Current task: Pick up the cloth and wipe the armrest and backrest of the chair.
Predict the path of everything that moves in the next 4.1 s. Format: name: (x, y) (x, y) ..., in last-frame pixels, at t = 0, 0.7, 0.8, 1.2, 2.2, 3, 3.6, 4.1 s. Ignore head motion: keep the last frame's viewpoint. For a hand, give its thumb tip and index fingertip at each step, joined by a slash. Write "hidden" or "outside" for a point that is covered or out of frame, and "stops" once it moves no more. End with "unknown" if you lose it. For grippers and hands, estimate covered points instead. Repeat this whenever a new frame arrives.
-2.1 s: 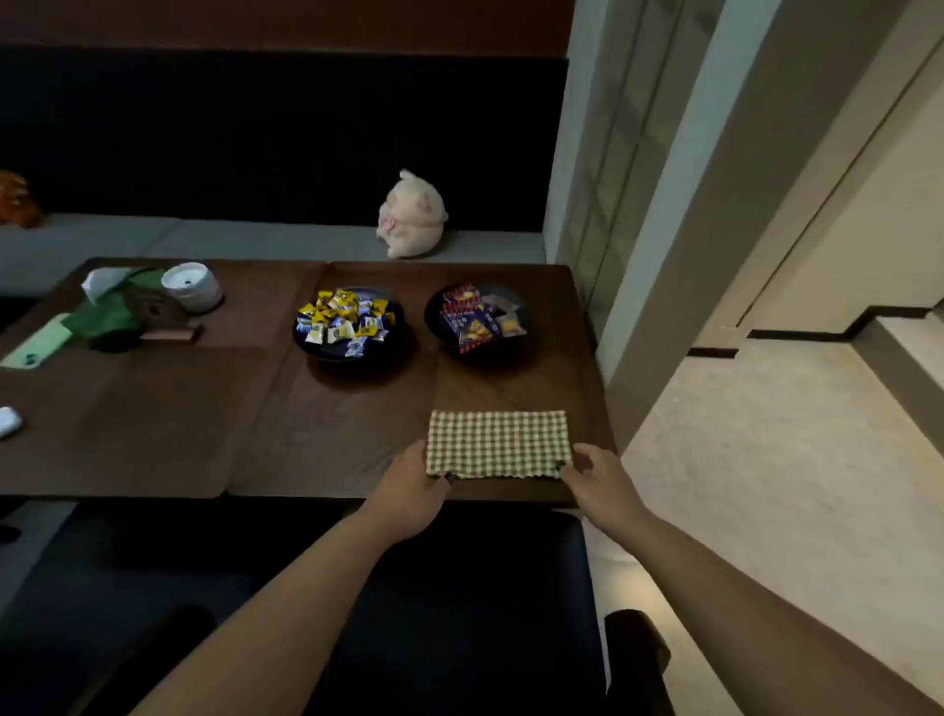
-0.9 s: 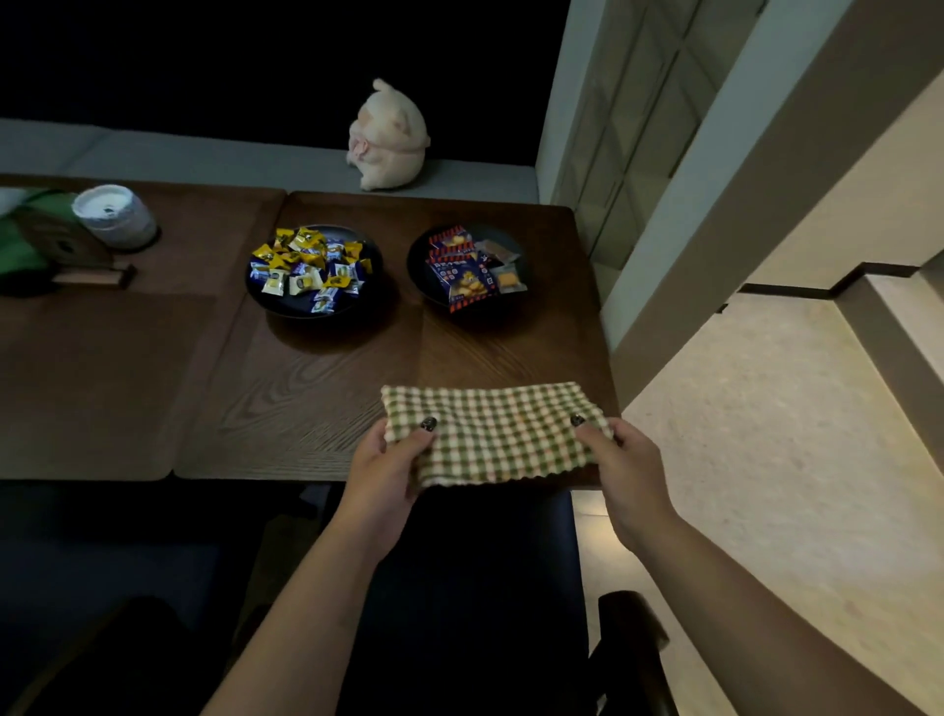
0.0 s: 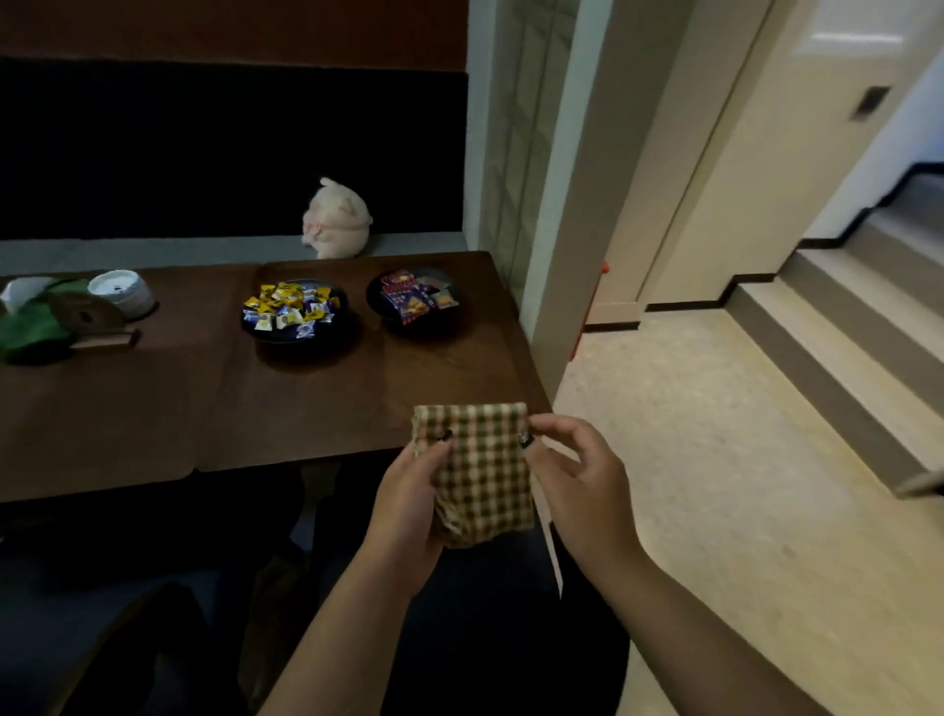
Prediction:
green and cream checkered cloth: (479, 469) (756, 542) (746, 526) (604, 571) (583, 515) (576, 561) (590, 552) (601, 546)
left hand: (446, 435)/(466, 422) (550, 520)/(574, 517) (556, 535)/(572, 529) (547, 571)/(545, 574) (524, 568)/(540, 571) (546, 573)/(575, 586) (570, 563)/(548, 544) (573, 564)/(576, 555)
right hand: (521, 439)/(525, 420) (761, 543)/(774, 524) (744, 527)/(757, 506) (604, 595)/(602, 566) (560, 577)/(564, 565) (574, 567)/(554, 539) (584, 527)/(572, 539) (589, 558)/(579, 570)

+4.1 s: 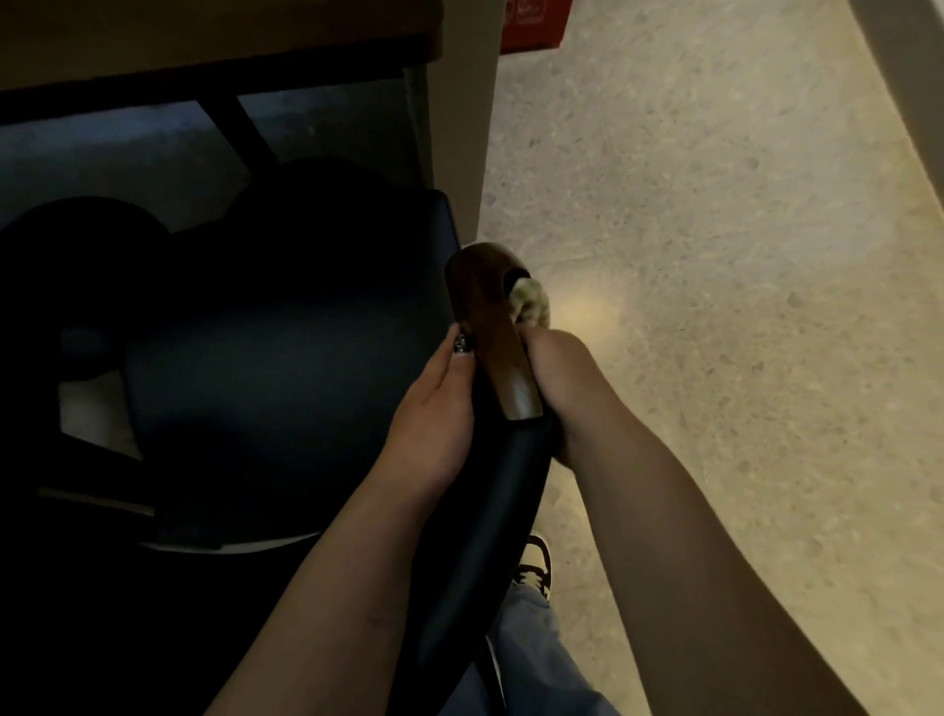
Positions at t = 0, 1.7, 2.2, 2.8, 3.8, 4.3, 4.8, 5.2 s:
green and cream checkered cloth: (529, 303) (463, 276) (484, 240) (458, 330) (449, 544) (387, 658) outside outside
right hand: (505, 325)/(482, 346) (472, 290)/(454, 271) (471, 261)/(482, 279) (469, 306)/(448, 331) (459, 561)/(460, 529) outside/(430, 597) outside (410, 502)/(368, 500)

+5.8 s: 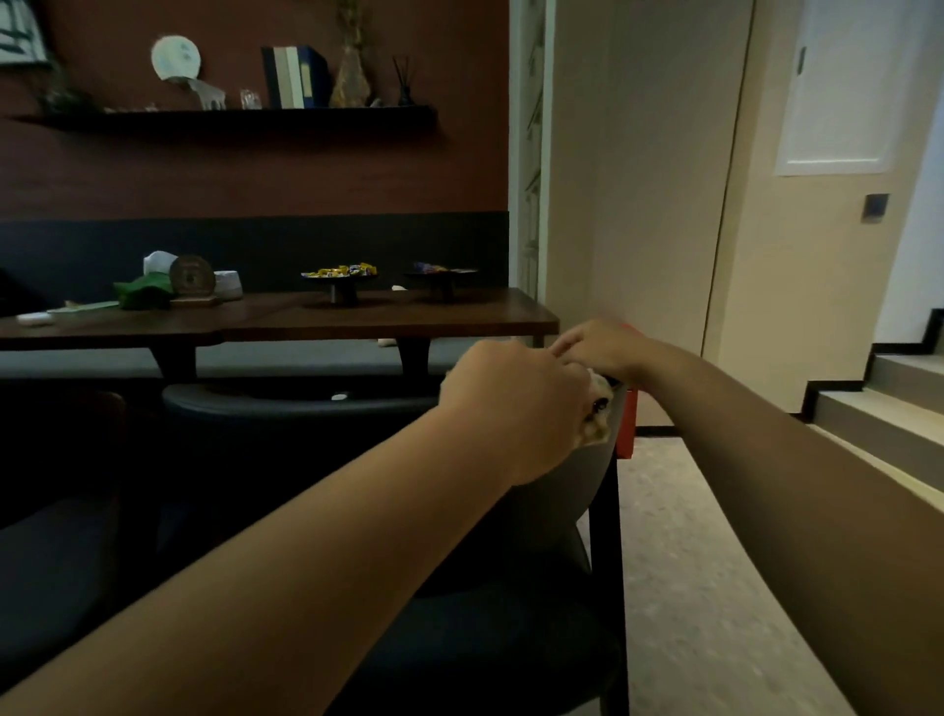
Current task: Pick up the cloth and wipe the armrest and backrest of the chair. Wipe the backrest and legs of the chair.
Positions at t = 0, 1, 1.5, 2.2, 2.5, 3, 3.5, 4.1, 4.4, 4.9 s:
green and cream checkered cloth: (593, 410) (354, 423) (182, 385) (246, 377) (326, 401) (586, 579) (593, 656) (564, 712) outside outside
left hand: (579, 398)/(575, 377) (327, 386)/(342, 399) (162, 361)/(168, 403) (200, 339)/(247, 363) (278, 357)/(350, 393) (537, 548)/(577, 540) (551, 674)/(542, 649) outside/(500, 686) outside/(502, 715) outside
right hand: (547, 362)/(535, 367) (416, 346)/(404, 354) (407, 353)/(400, 359) (421, 321)/(403, 316) (403, 487)/(404, 435) (570, 574)/(568, 552) (617, 662)/(617, 624) (626, 695)/(622, 662) (626, 705)/(634, 679) (614, 714)/(600, 669)

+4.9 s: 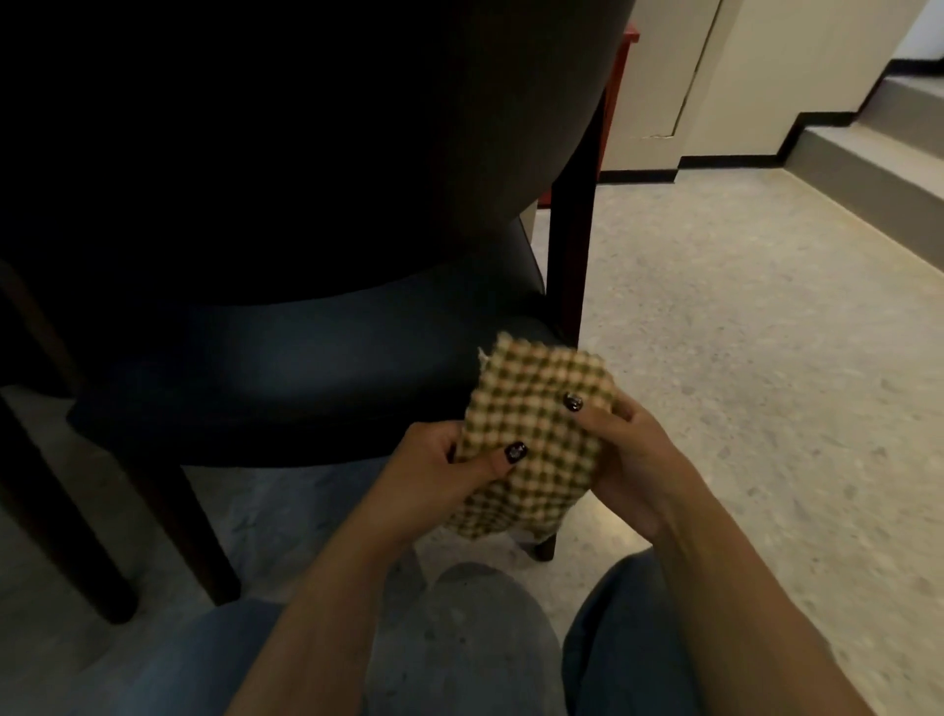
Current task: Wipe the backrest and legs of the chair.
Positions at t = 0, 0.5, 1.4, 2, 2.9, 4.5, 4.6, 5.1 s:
green and cream checkered cloth: (531, 437) (536, 465) (728, 208) outside (625, 107) outside outside outside
left hand: (522, 451)/(520, 450) (522, 419)/(525, 398) (612, 191)/(666, 148) outside outside outside outside outside
right hand: (563, 415)/(547, 378) (556, 437)/(545, 432) (731, 157)/(761, 155) outside (613, 97)/(577, 102) outside (620, 9)/outside outside

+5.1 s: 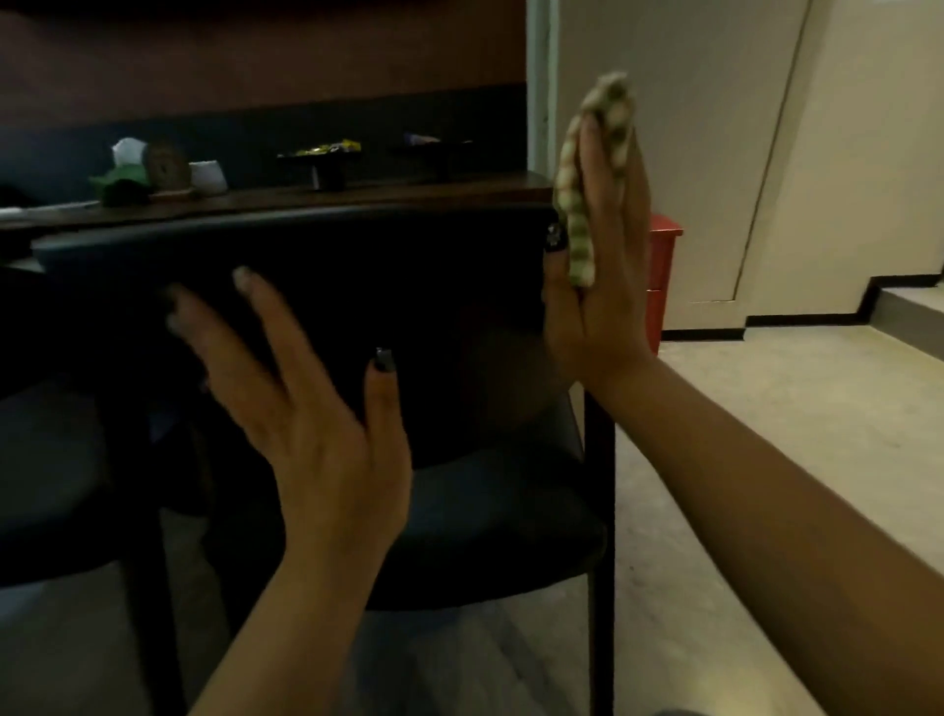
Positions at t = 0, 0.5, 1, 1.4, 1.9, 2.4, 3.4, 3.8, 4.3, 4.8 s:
green and cream checkered cloth: (587, 170) (455, 192) (346, 277) (270, 325) (230, 250) (163, 315) (155, 247) (306, 401) (233, 285) (81, 209)
left hand: (385, 347)/(242, 283) (287, 401)/(222, 406) (252, 423)/(325, 414) (253, 427)/(328, 421) (236, 435)/(320, 427) (197, 443)/(297, 429) (183, 453)/(293, 428) (177, 466)/(292, 431) (254, 437)/(283, 445) (258, 439)/(298, 441)
right hand: (552, 209)/(588, 147) (466, 247)/(424, 184) (361, 297)/(307, 265) (329, 331)/(272, 312) (309, 311)/(248, 265) (233, 322)/(177, 281) (135, 326)/(91, 294) (274, 456)/(240, 429) (166, 371)/(128, 335) (20, 274)/(27, 247)

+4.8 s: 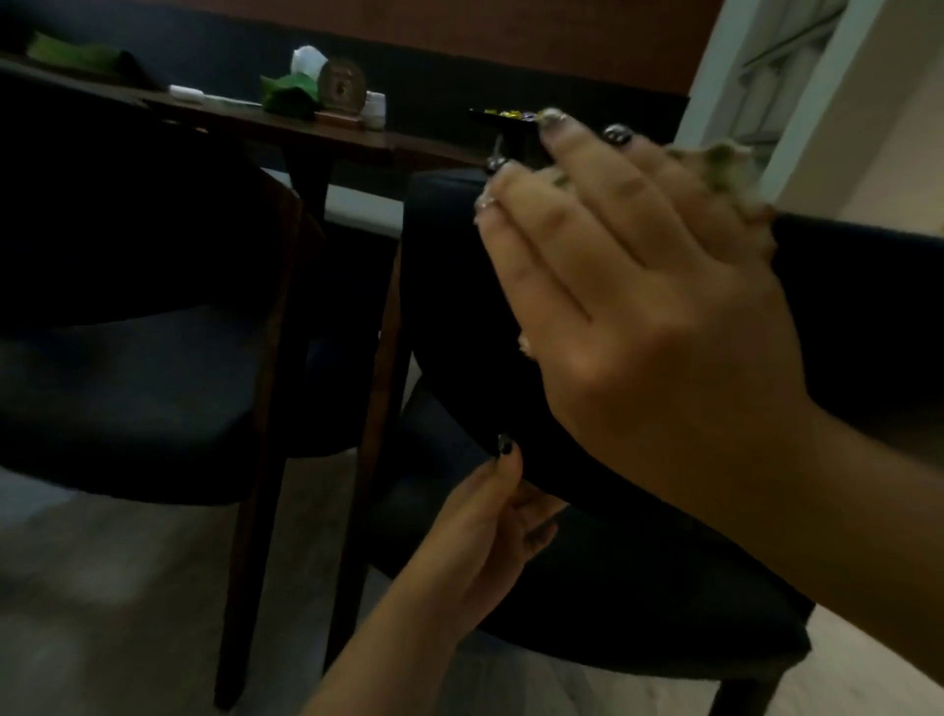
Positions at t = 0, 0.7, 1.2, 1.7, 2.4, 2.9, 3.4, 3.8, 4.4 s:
green and cream checkered cloth: (701, 170) (425, 306) (424, 309) (450, 345) (514, 231) (564, 230) (647, 207) (800, 201) (804, 311)
left hand: (514, 446)/(550, 459) (443, 397)/(482, 389) (409, 383)/(490, 380) (423, 381)/(485, 372) (444, 368)/(491, 361) (432, 356)/(487, 358) (439, 347)/(485, 351) (448, 357)/(484, 344) (484, 383)/(519, 375)
right hand: (550, 227)/(520, 186) (372, 341)/(380, 313) (366, 359)/(389, 313) (405, 404)/(401, 371) (436, 291)/(421, 254) (473, 299)/(455, 259) (533, 276)/(507, 226) (714, 285)/(698, 189) (746, 342)/(751, 249)

